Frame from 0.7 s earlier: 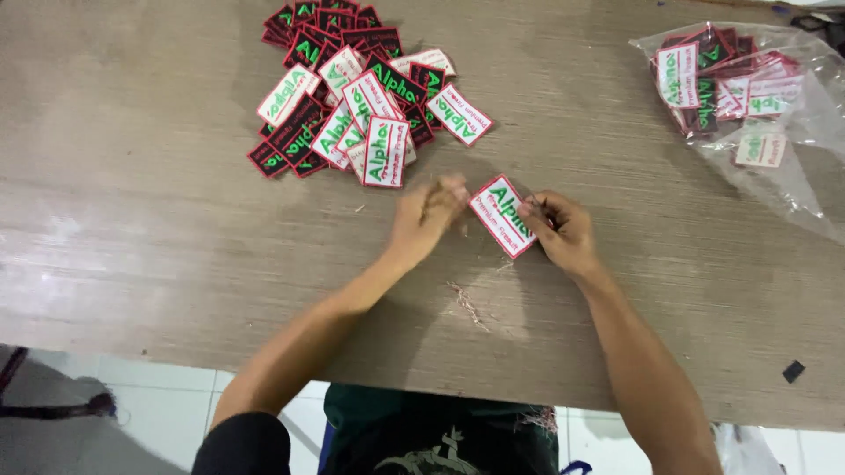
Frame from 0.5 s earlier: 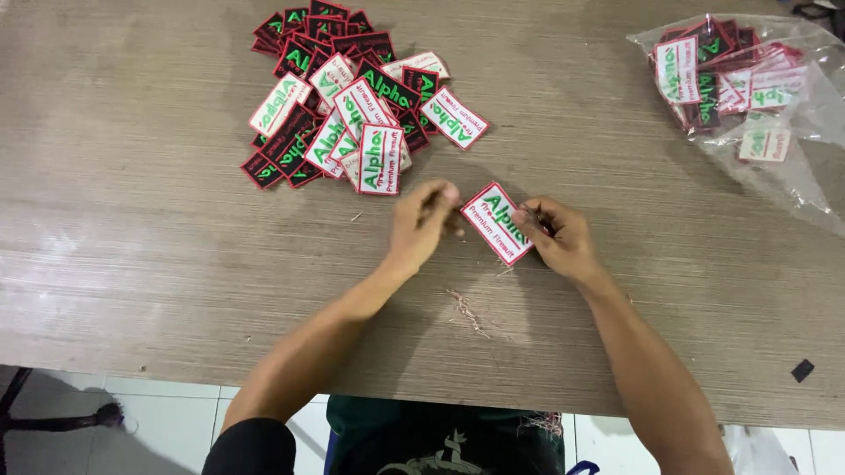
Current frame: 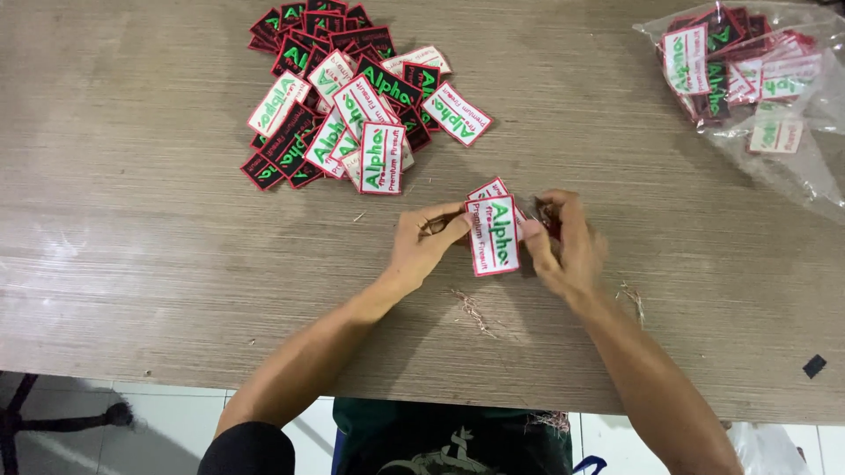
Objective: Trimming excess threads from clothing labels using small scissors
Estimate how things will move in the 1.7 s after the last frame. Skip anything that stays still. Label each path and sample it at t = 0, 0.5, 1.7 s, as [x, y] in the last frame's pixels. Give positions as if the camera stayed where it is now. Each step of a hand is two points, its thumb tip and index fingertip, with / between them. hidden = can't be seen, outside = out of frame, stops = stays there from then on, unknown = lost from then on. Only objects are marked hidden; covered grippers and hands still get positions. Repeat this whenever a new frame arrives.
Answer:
white Alpha label with red border: [494, 236] [495, 255] [520, 222]
small red thread snips: [547, 219] [523, 233] [571, 212]
left hand: [469, 216]/[470, 206] [479, 230]/[486, 223] [473, 226]/[480, 220]
right hand: [532, 220]/[543, 201] [508, 235]/[528, 222] [550, 202]/[547, 219]

